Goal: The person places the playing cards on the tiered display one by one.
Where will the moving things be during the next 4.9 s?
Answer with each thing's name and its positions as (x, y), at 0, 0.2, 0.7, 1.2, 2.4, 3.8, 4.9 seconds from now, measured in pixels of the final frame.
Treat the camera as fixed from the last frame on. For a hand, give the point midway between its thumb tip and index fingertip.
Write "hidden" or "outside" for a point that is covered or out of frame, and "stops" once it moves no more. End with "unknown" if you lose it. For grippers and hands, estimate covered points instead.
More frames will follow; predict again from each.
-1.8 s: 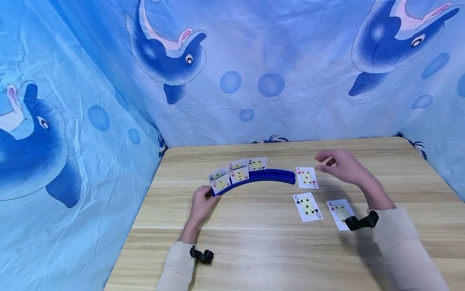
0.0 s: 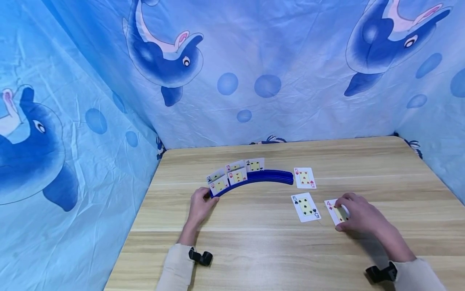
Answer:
four of diamonds playing card: (341, 213) (341, 213) (341, 213) (345, 212) (330, 176) (288, 159) (260, 166)
right hand: (333, 221) (334, 221) (334, 217) (340, 209) (336, 171) (291, 152) (260, 160)

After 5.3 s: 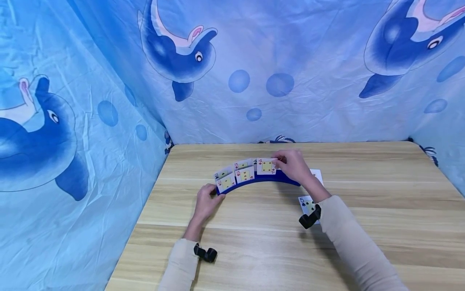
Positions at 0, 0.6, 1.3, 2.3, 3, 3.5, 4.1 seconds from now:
right hand: (268, 160) (268, 164) (265, 165) (271, 164) (298, 163) (306, 176) (306, 186)

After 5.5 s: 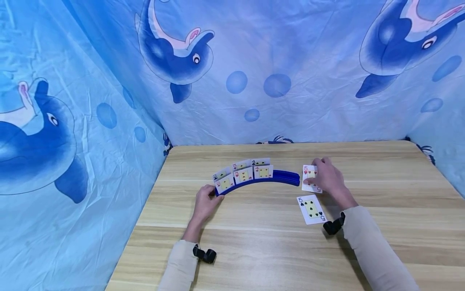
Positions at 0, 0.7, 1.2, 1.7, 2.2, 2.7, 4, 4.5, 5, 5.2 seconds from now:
five of hearts playing card: (312, 179) (315, 173) (319, 167) (314, 157) (301, 152) (288, 158) (286, 164) stops
right hand: (307, 174) (316, 169) (319, 160) (316, 152) (304, 147) (290, 153) (287, 161) (293, 164) (305, 177) (305, 191)

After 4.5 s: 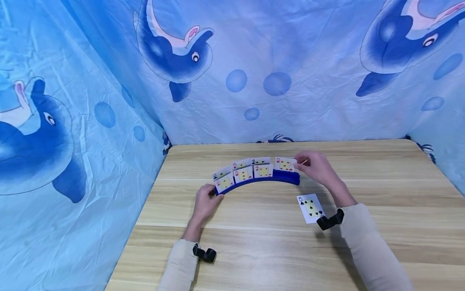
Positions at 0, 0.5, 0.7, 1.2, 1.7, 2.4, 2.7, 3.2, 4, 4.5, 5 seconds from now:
five of spades playing card: (311, 209) (311, 209) (311, 209) (312, 209) (312, 209) (317, 206) (320, 206) (317, 194) (298, 169) (289, 168) (288, 171)
right hand: (293, 163) (305, 177) (305, 190) (305, 215) (305, 217) (309, 204) (317, 199) (322, 189) (304, 165) (294, 163) (292, 165)

